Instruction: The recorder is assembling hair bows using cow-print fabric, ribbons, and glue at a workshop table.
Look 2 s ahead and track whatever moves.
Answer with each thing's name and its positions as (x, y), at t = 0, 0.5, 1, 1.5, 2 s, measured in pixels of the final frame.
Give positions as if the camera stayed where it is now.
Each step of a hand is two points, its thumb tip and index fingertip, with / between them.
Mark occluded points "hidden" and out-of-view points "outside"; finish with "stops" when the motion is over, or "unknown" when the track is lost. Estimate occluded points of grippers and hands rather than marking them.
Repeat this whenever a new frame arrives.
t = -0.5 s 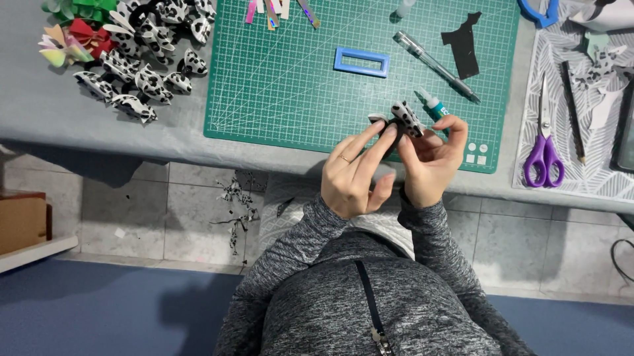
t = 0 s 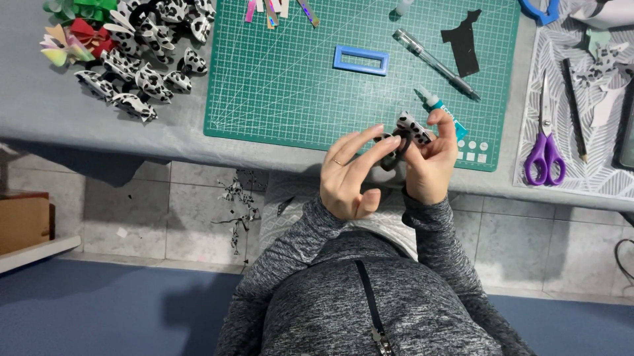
left hand: (378, 190)/(387, 139) (383, 145)/(385, 126) (386, 142)/(384, 132) (370, 131)/(368, 108) (385, 132)/(388, 121)

